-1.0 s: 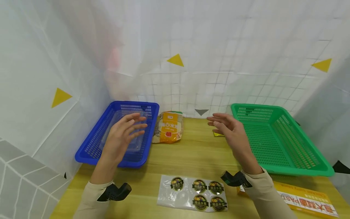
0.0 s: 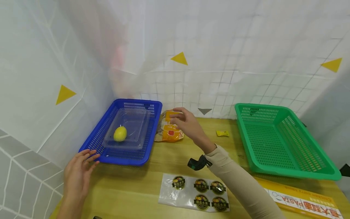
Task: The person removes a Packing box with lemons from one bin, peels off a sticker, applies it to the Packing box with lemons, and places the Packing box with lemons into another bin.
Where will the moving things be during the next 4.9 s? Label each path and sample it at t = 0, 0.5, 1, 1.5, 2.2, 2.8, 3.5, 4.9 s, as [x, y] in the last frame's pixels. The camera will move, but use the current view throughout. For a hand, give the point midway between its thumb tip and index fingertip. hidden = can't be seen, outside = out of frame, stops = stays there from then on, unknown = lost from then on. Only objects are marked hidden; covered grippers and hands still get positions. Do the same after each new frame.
clear plastic box with a lemon: [127, 129] [127, 129] [127, 129] [127, 129] [123, 129] [121, 130] [121, 129] [125, 118]
left hand: [93, 151] [101, 156] stops
right hand: [174, 114] [156, 114] [145, 115] [143, 116] [141, 121] [138, 121] [137, 120] [147, 111]

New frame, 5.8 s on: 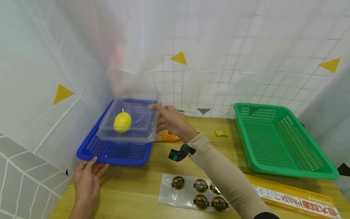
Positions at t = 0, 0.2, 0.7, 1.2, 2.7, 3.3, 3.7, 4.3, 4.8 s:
clear plastic box with a lemon: [131, 118] [132, 118] [141, 120] [150, 123] [177, 138] [185, 143] [189, 148] [193, 152] [193, 152]
right hand: [156, 108] [160, 109] [167, 112] [176, 115] [201, 133] [209, 140] [212, 145] [215, 149] [213, 153]

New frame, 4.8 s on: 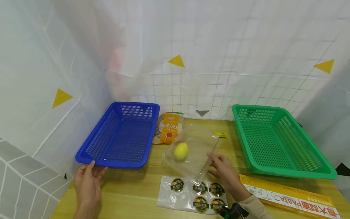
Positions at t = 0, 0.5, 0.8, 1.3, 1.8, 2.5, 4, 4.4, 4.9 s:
left hand: [96, 162] [138, 173] [168, 173] [177, 172] [174, 165] [172, 161] [175, 175] [175, 180] [177, 184]
right hand: [212, 154] [225, 136] [220, 132] [220, 139] [224, 145] [226, 154] [191, 186] [186, 184] [185, 185]

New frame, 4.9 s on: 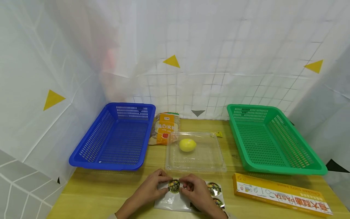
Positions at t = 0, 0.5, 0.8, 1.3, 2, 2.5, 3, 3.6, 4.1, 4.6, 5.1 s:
round black and gold sticker: [174, 186] [175, 186] [177, 187] [177, 184] [179, 170] [187, 155] [191, 143] stops
left hand: [174, 185] [174, 185] [173, 184] [173, 180] [179, 171] [185, 154] [190, 142] [191, 144] [190, 144] [192, 145] [194, 145]
right hand: [182, 185] [183, 184] [184, 182] [185, 182] [188, 170] [197, 154] [200, 143] [200, 144] [200, 146] [199, 144] [196, 146]

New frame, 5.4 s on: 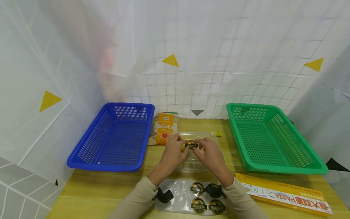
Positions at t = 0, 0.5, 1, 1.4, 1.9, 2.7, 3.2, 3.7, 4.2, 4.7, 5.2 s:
left hand: [192, 145] [183, 137] [178, 134] stops
right hand: [197, 146] [209, 138] [210, 138] [210, 139] [210, 139] [212, 139] [219, 141] [220, 144] [220, 144] [223, 141] [223, 139]

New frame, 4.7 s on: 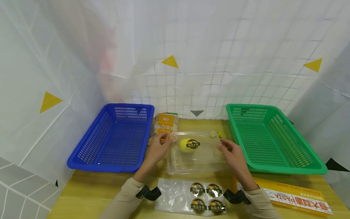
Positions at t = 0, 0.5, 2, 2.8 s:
clear plastic box with a lemon: [196, 152] [197, 153] [204, 158] [198, 141]
round black and gold sticker: [193, 144] [193, 146] [200, 148] [195, 130]
left hand: [174, 136] [176, 137] [183, 142] [177, 132]
right hand: [223, 142] [223, 140] [230, 138] [284, 146]

